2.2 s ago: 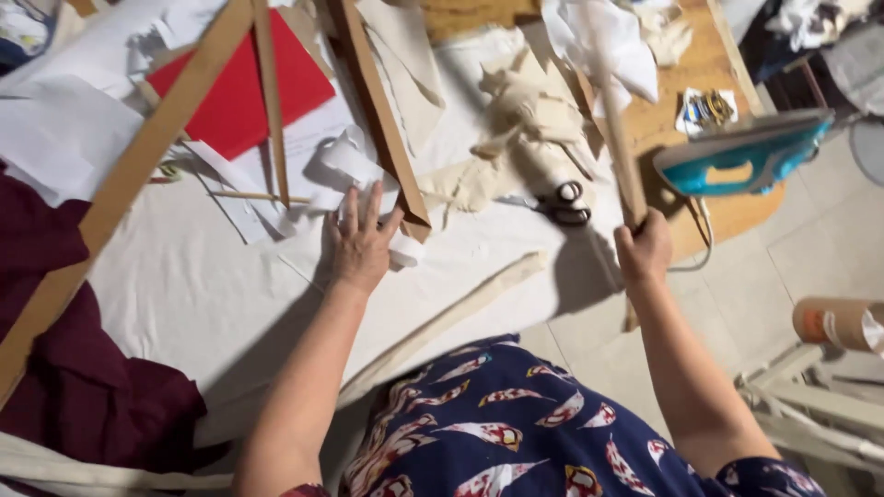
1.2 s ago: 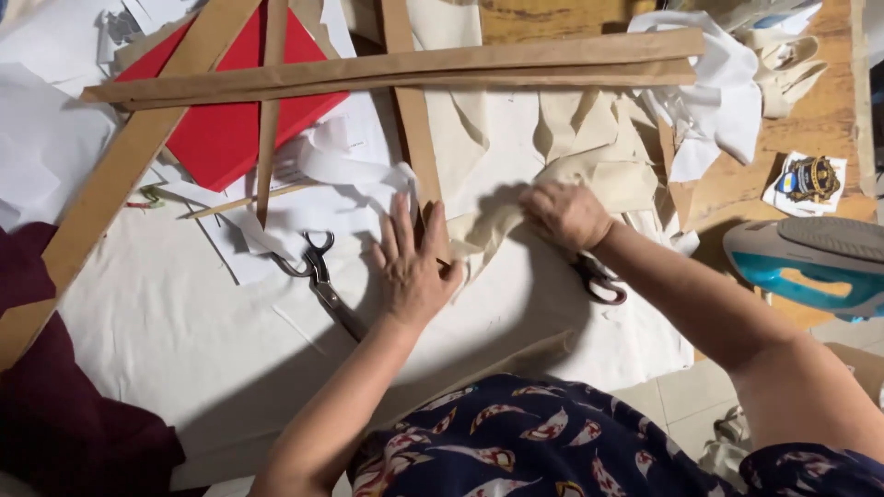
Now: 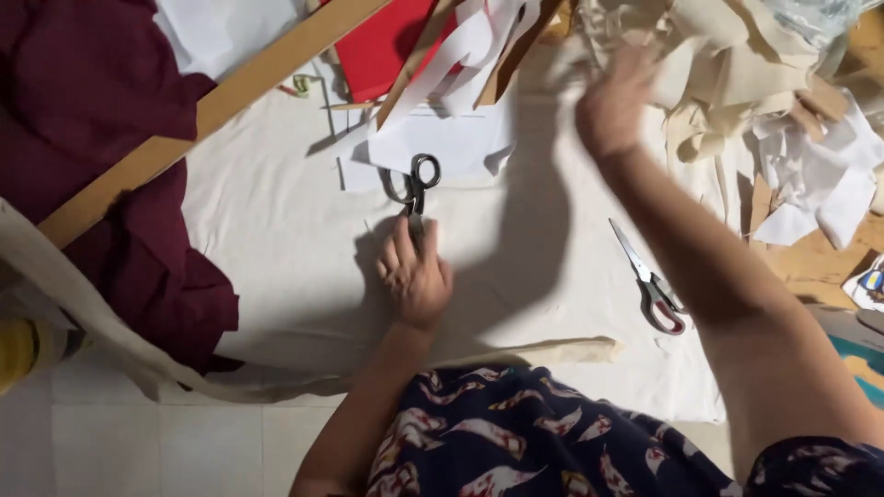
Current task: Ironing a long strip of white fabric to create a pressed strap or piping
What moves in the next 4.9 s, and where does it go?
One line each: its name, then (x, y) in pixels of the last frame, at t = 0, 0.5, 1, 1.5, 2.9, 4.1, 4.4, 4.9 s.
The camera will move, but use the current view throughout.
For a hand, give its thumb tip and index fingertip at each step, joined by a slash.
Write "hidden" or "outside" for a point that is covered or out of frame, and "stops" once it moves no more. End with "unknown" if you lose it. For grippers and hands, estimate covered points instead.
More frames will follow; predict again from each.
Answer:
long cream fabric strip: (325, 387) (325, 387) (325, 387) (538, 367) (327, 229) stops
black-handled tailor shears: (416, 204) (375, 163) (332, 83) (314, 105) stops
red-handled scissors: (649, 283) (649, 283) (649, 283) (709, 257) (754, 149) stops
white paper sheets: (435, 145) (425, 108) (400, 60) (406, 73) stops
red folder: (387, 39) (387, 39) outside outside stops
long wide wooden ruler: (221, 104) (221, 104) (261, 50) (308, 57) stops
thin tapered wooden ruler: (417, 55) (417, 55) outside (386, 3) hidden hidden hidden hidden
left hand: (447, 257)/(435, 218) (355, 170)/(349, 136) (324, 99)/(328, 72) (516, 369)/(521, 324) (665, 304)/(674, 238) (659, 317)/(660, 314) (715, 345)/(721, 341) (707, 378)/(708, 379)
right hand: (575, 70)/(593, 51) (412, 164)/(401, 138) (386, 143)/(381, 107) (656, 244)/(649, 219) (730, 355)/(759, 350) (731, 348)/(748, 310) (718, 362)/(756, 334) (720, 383)/(732, 371)

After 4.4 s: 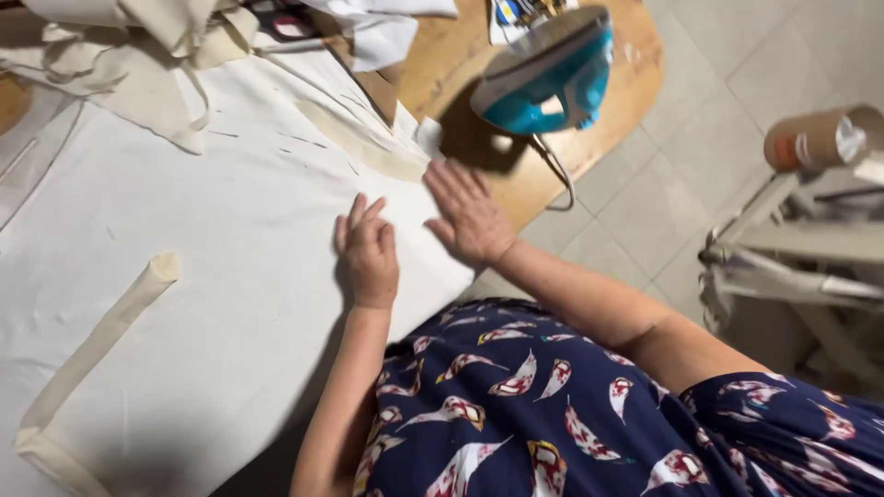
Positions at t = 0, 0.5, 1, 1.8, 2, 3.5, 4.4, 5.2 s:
long cream fabric strip: (30, 435) (30, 435) (30, 435) (30, 435) (30, 435) outside outside (105, 421)
left hand: (389, 220)/(386, 214) (419, 247)/(421, 245) (388, 184)/(372, 175) (368, 100)/(346, 53) (333, 139)/(304, 105) outside/(176, 494) outside/(177, 496) (22, 448)/(17, 445)
right hand: (425, 220)/(426, 171) (421, 246)/(417, 228) (393, 183)/(397, 190) (380, 16)/(386, 0) outside outside/(185, 485) (335, 360)/(342, 324) (361, 288)/(371, 271)

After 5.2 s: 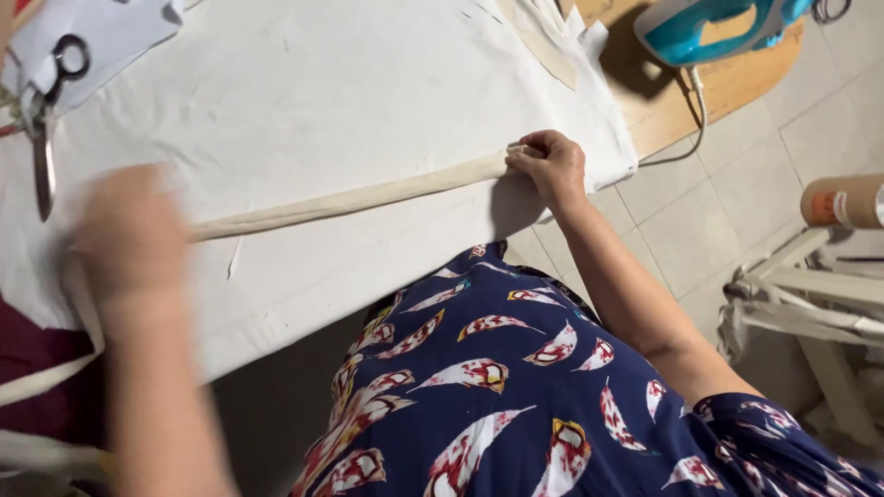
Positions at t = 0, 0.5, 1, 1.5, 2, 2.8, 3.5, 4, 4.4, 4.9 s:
long cream fabric strip: (235, 224) (280, 211) (325, 202) (328, 200) (319, 192) (284, 184) (453, 282) (471, 225) (465, 227) (459, 221)
left hand: (183, 202)/(179, 198) (522, 226)/(512, 160) (540, 216)/(529, 152) (540, 211)/(528, 153) (514, 155)/(501, 113) (542, 100)/(536, 92) (704, 100)/(742, 55) (690, 111)/(688, 119) (637, 132)/(618, 150) (618, 157)/(618, 146)
right hand: (511, 157)/(523, 144) (566, 140)/(566, 126) (541, 202)/(537, 151) (527, 142)/(531, 135) (532, 117)/(535, 117) (579, 84)/(578, 73) (660, 114)/(650, 112) (664, 121)/(658, 117) (643, 130)/(638, 136) (631, 144)/(641, 138)

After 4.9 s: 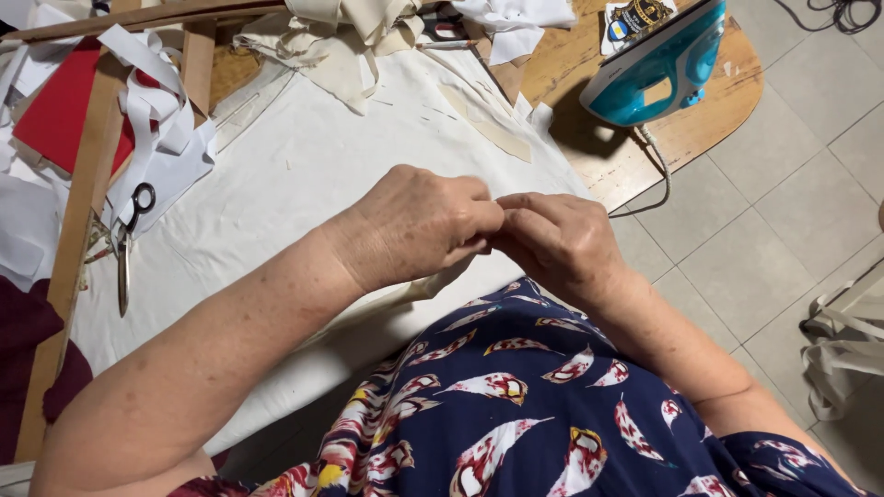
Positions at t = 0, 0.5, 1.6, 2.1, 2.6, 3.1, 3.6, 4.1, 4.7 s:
long cream fabric strip: (387, 300) (379, 311) (362, 325) (358, 318) (471, 234) (428, 286) (439, 279) (473, 252) (255, 362)
left hand: (483, 243)/(477, 236) (513, 226)/(504, 219) (483, 211)/(478, 227) (482, 207)/(478, 222) (507, 203)/(505, 198) (492, 181)/(493, 191) (487, 178)/(492, 187) (489, 188)/(490, 189) (491, 195)/(494, 204)
right hand: (487, 233)/(493, 228) (507, 225)/(514, 177) (494, 224)/(501, 219) (498, 218)/(496, 214) (506, 208)/(524, 199) (521, 204)/(521, 185) (503, 206)/(502, 204) (538, 193)/(525, 198) (515, 219)/(525, 205)

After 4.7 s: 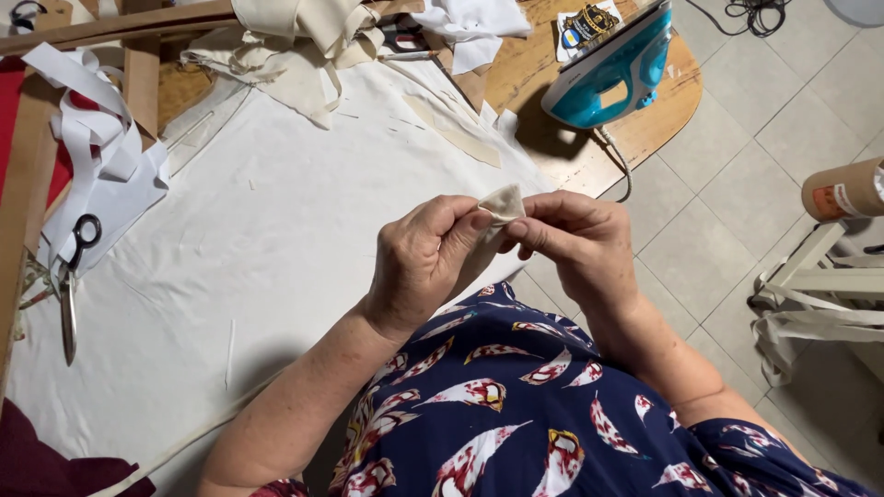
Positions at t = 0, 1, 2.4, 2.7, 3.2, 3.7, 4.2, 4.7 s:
long cream fabric strip: (249, 403) (237, 400) (388, 317) (195, 423) (190, 429) (191, 434) stops
left hand: (483, 208)/(485, 215) (494, 216)/(489, 215) (494, 247)/(491, 242) (491, 247)/(483, 246) (503, 258)/(495, 249) (512, 254)/(505, 249) (511, 257)/(505, 244) (517, 242)/(510, 236)
right hand: (504, 228)/(513, 214) (492, 231)/(502, 234) (493, 224)/(492, 217) (493, 232)/(487, 218) (498, 245)/(498, 234) (521, 243)/(518, 231) (509, 250)/(521, 242) (519, 233)/(535, 225)

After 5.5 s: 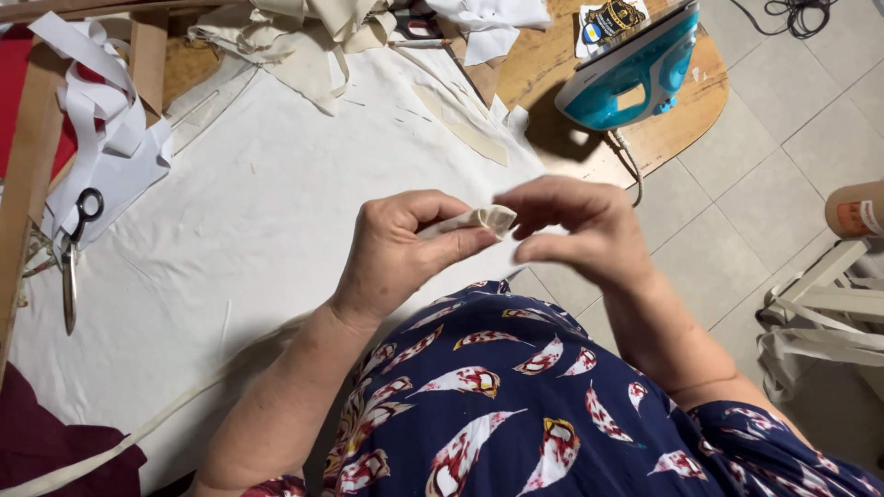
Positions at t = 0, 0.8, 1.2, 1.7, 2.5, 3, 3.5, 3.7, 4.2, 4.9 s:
long cream fabric strip: (235, 359) (228, 367) (239, 363) (238, 364) (238, 359) (252, 341) (214, 301) (240, 313) (258, 302) (308, 300)
teal steam iron: (631, 73) (631, 73) (631, 73) (631, 73) (631, 73) (631, 73) (631, 73) (631, 73) (631, 73) (647, 47)
left hand: (497, 233)/(482, 225) (464, 214)/(467, 225) (439, 208)/(450, 214) (458, 247)/(462, 233) (459, 235)/(456, 225) (429, 240)/(424, 245) (311, 268)/(300, 266) (416, 235)/(409, 208) (431, 238)/(429, 209) (464, 234)/(443, 204)
right hand: (518, 233)/(509, 195) (485, 228)/(482, 229) (464, 241)/(475, 242) (479, 240)/(479, 223) (470, 240)/(468, 232) (452, 193)/(459, 199) (418, 211)/(423, 218) (422, 209)/(427, 216) (426, 235)/(421, 198) (647, 83)/(653, 81)

